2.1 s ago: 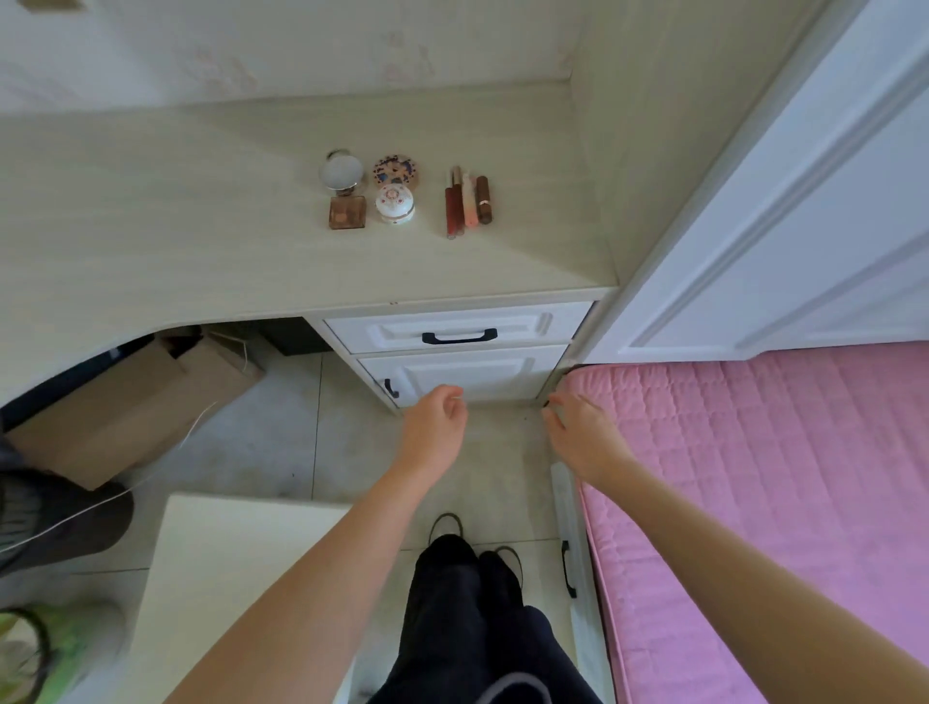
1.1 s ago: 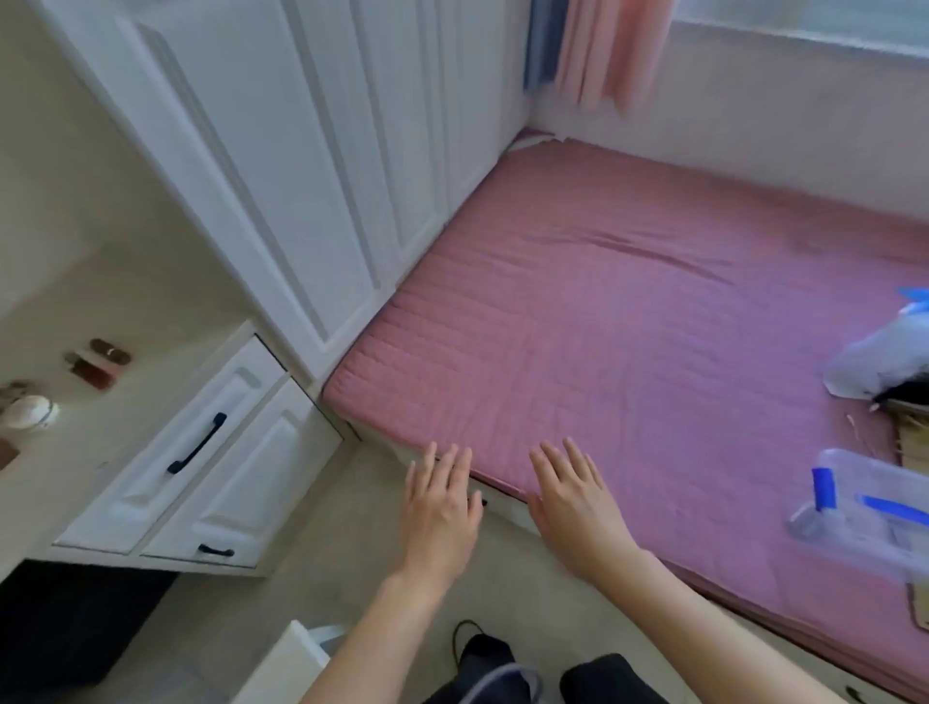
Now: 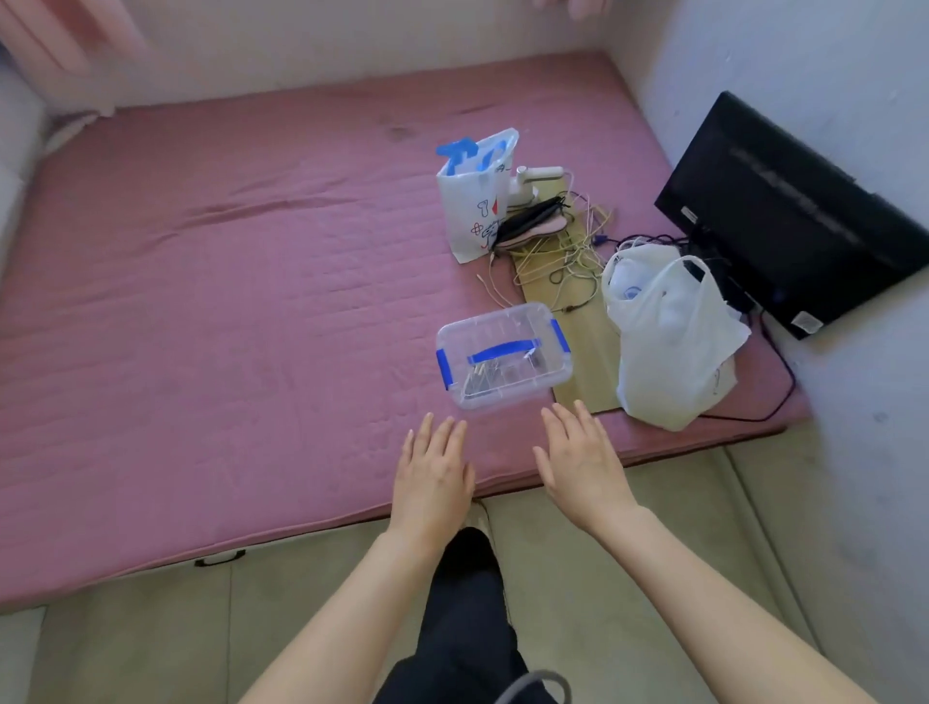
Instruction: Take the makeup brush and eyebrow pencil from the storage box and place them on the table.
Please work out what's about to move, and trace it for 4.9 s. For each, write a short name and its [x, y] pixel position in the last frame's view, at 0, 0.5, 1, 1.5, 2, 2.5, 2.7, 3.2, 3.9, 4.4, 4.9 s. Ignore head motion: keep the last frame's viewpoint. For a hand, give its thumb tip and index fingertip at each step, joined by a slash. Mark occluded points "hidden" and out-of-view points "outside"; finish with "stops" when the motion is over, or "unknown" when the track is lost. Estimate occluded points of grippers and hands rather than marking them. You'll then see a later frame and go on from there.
clear box lid with blue handle: [502, 351] [502, 351] [502, 351] [502, 351] [502, 351] [502, 351] [502, 351] [501, 354] [496, 335] [477, 270] [475, 289]
left hand: [466, 459]/[459, 417] [476, 354]/[469, 327] [464, 362]/[444, 350] [446, 352]/[443, 358] [439, 353]/[439, 363] [426, 362]/[441, 372] [432, 365]/[444, 366] [491, 357]/[485, 339] [490, 334]/[484, 326] [470, 271]/[465, 266] [468, 294]/[463, 289]
right hand: [537, 445]/[548, 406] [550, 335]/[556, 312] [548, 335]/[549, 316] [543, 325]/[548, 310] [549, 320]/[549, 323] [564, 326]/[553, 333] [566, 323]/[559, 326] [510, 349]/[510, 338] [503, 331]/[502, 326] [484, 275]/[483, 263] [481, 288]/[480, 282]

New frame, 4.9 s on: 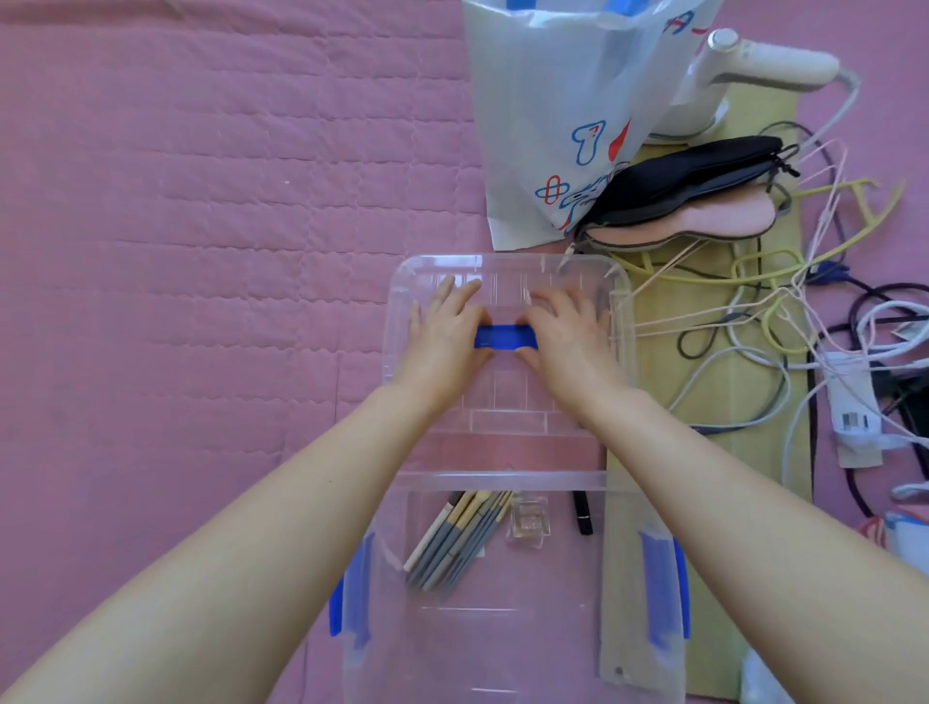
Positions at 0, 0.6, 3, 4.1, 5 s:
clear box lid with blue handle: [507, 340] [503, 371] stops
white eyebrow pencil with dark cap: [431, 533] [431, 533] [454, 510] [452, 549] [442, 530]
black lipstick tube: [582, 512] [582, 512] hidden [564, 563] hidden
left hand: [486, 346]/[479, 327] [464, 367]/[470, 351] [437, 525]/[438, 524] [461, 541]/[447, 553] [451, 544]/[447, 545]
right hand: [520, 345]/[523, 324] [547, 378]/[522, 346] [579, 540]/[567, 497] [550, 567]/[556, 534] [497, 526]/[510, 511]

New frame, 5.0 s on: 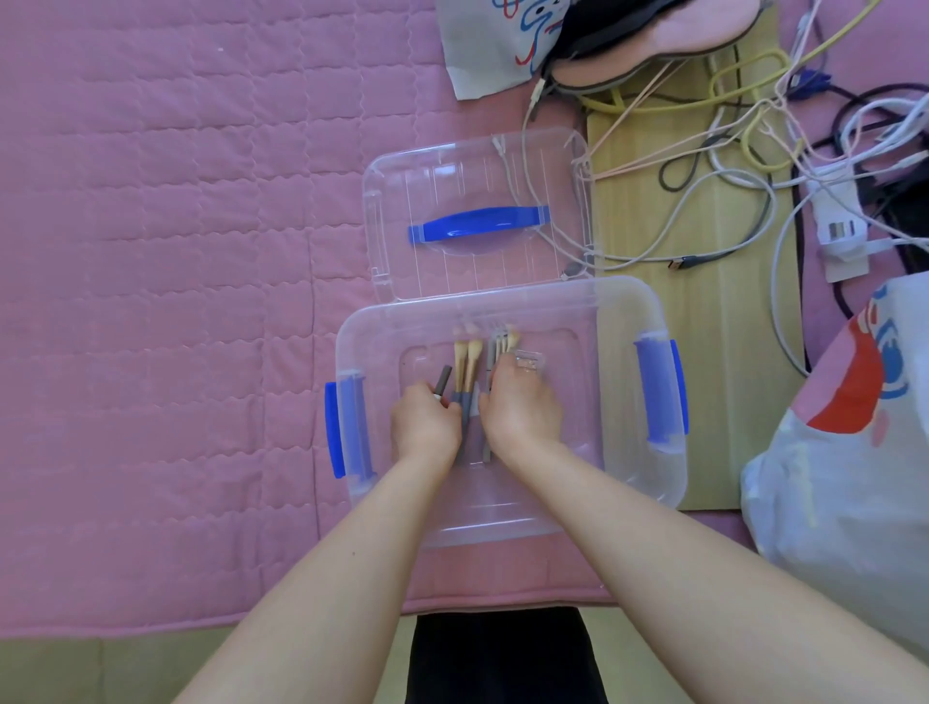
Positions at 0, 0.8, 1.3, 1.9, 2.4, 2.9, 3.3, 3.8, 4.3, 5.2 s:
white eyebrow pencil with dark cap: [438, 392] [455, 376] [514, 373] [531, 371] [496, 364] [410, 404] [363, 623] hidden hidden hidden
gray eyebrow pencil: [488, 406] [556, 385] [569, 361] [576, 391] [559, 372] [578, 396] [648, 532] hidden hidden hidden
black lipstick tube: hidden hidden hidden hidden hidden [594, 451] [725, 675] hidden hidden hidden
small clear case of orange eyeshadow: [528, 363] hidden hidden [541, 385] [509, 391] [445, 378] [332, 630] hidden hidden hidden
small clear case of pink eyeshadow: hidden [524, 385] [537, 380] [540, 390] [542, 399] [537, 381] [537, 492] hidden hidden hidden
left hand: [448, 403]/[444, 406] [466, 382]/[458, 393] [520, 381]/[517, 386] [538, 391]/[537, 337] [512, 384]/[497, 375] [454, 368]/[446, 366] [367, 520]/[397, 512] unknown
right hand: [492, 377]/[504, 366] [541, 367]/[545, 387] [556, 365]/[586, 363] [573, 383]/[583, 366] [552, 385]/[566, 391] [541, 368]/[542, 395] [550, 497]/[478, 475] unknown

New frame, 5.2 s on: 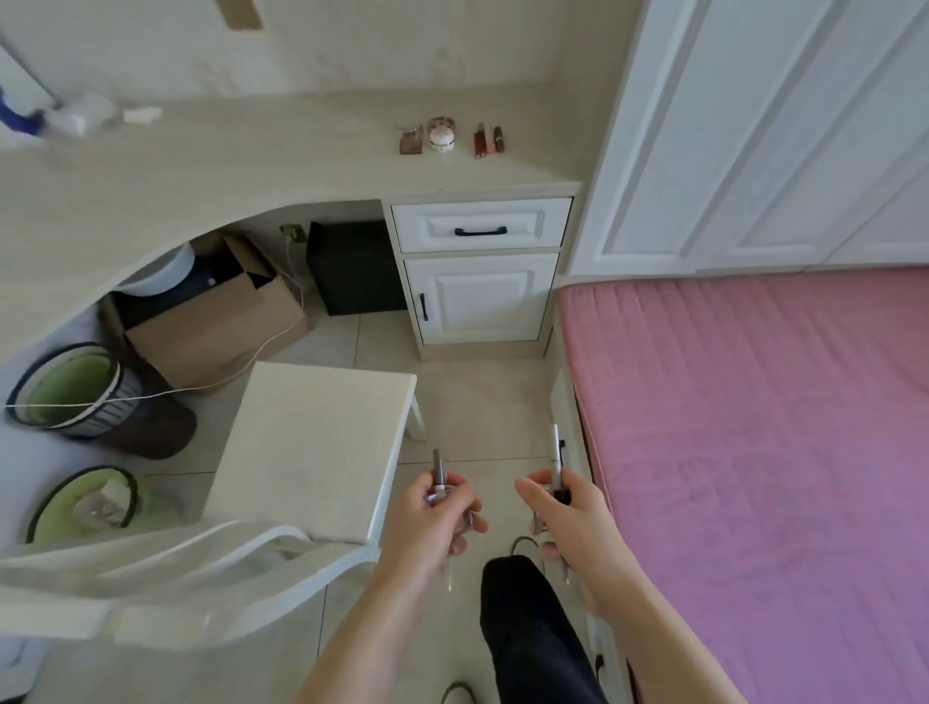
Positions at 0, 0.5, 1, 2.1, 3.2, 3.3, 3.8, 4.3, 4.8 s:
white eyebrow pencil with dark cap: [440, 491] [485, 317] [449, 201] [498, 140] [516, 135] [516, 133] [506, 137] stops
gray eyebrow pencil: [557, 479] [571, 273] [524, 162] [539, 111] [533, 134] [535, 133] [538, 138] [534, 134] [530, 140]
black lipstick tube: [560, 495] [574, 283] [530, 175] [541, 127] [535, 151] [538, 150] [530, 162] [527, 148] [527, 147]
small clear case of orange eyeshadow: [454, 508] [498, 307] [457, 194] [512, 133] [522, 140] stops
small clear case of pink eyeshadow: [540, 520] [562, 293] [514, 178] [533, 118] [522, 147] stops
left hand: [472, 488]/[470, 487] [503, 280]/[504, 282] [461, 178]/[458, 173] [511, 123]/[511, 121] [514, 126]/[516, 130] [514, 126]/[515, 130] [507, 127]/[503, 133] [508, 135]/[508, 132] [523, 135]/[524, 136]
right hand: [517, 480]/[521, 485] [537, 270]/[543, 278] [498, 163]/[504, 176] [525, 116]/[535, 125] [525, 143]/[531, 145] [528, 143]/[533, 144] [540, 143]/[540, 145] [537, 138]/[539, 137] [537, 144]/[538, 144]

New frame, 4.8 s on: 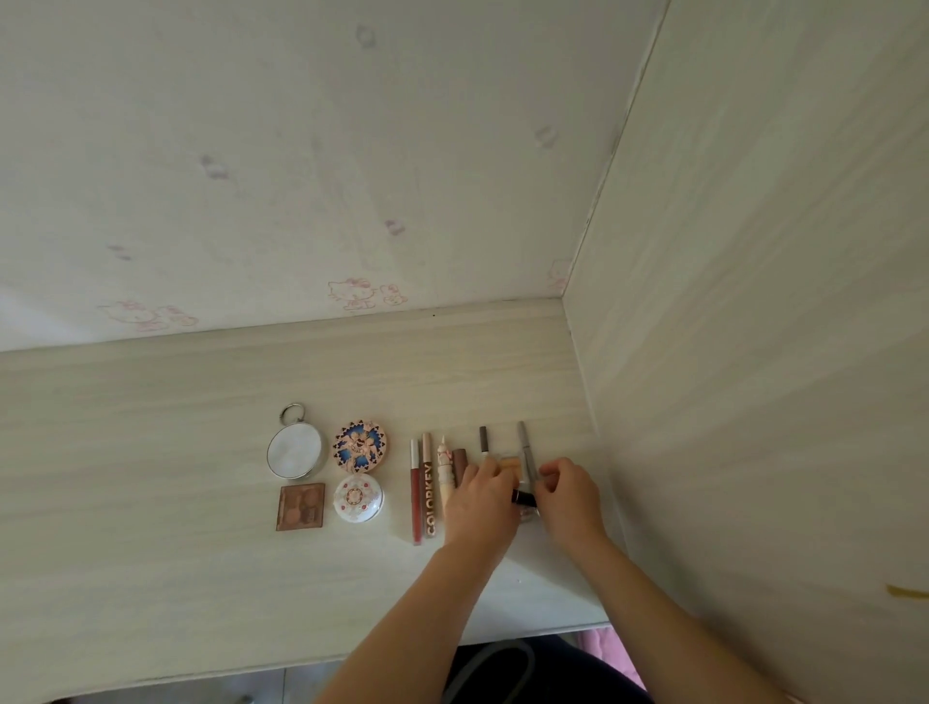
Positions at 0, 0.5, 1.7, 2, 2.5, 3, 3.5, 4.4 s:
black lipstick tube: [523, 498] [477, 476] [482, 483] [482, 483] [482, 483] hidden hidden hidden
left hand: [515, 493]/[516, 479] [486, 477]/[475, 470] [448, 669]/[454, 597] outside outside outside unknown
right hand: [542, 481]/[542, 469] [546, 472]/[540, 471] [508, 675]/[536, 613] outside outside unknown

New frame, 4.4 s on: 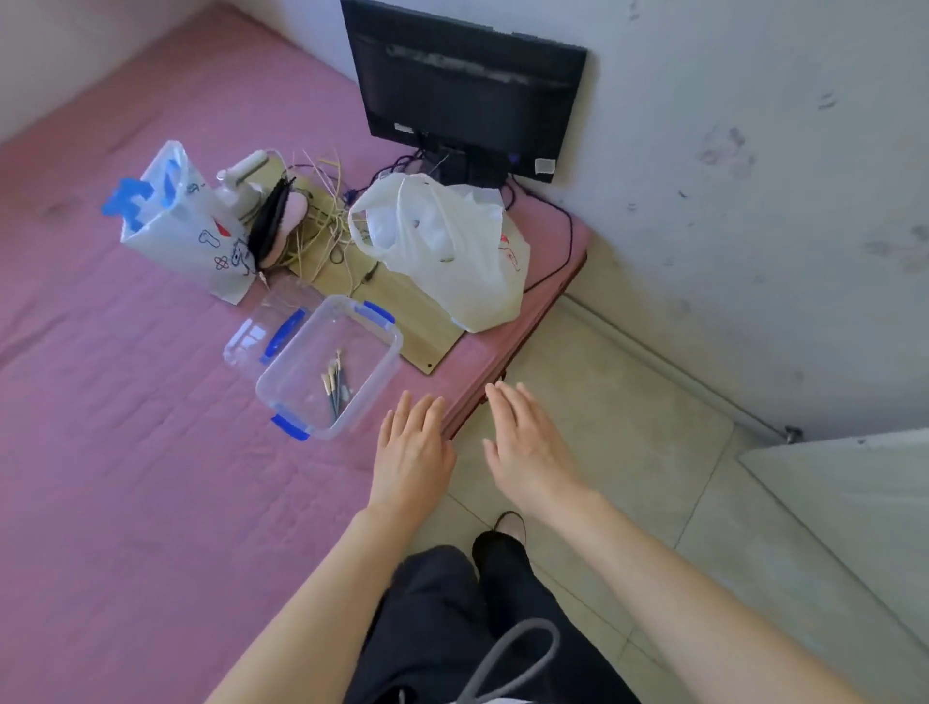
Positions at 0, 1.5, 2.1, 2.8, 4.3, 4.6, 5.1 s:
bunch of thin gray makeup brushes: [341, 386] [341, 386] [341, 373] [348, 370] [346, 364] [351, 360] [337, 361]
left hand: [437, 449]/[437, 408] [329, 382]/[323, 383] [324, 391]/[327, 398] [326, 390]/[321, 393] [341, 377]/[340, 389] [340, 384]/[338, 389] [326, 390]/[336, 395]
right hand: [485, 433]/[493, 379] [340, 353]/[331, 338] [339, 365]/[348, 360] [341, 362]/[351, 368] [345, 371]/[356, 365] [351, 366]/[361, 361] [342, 368]/[348, 363]

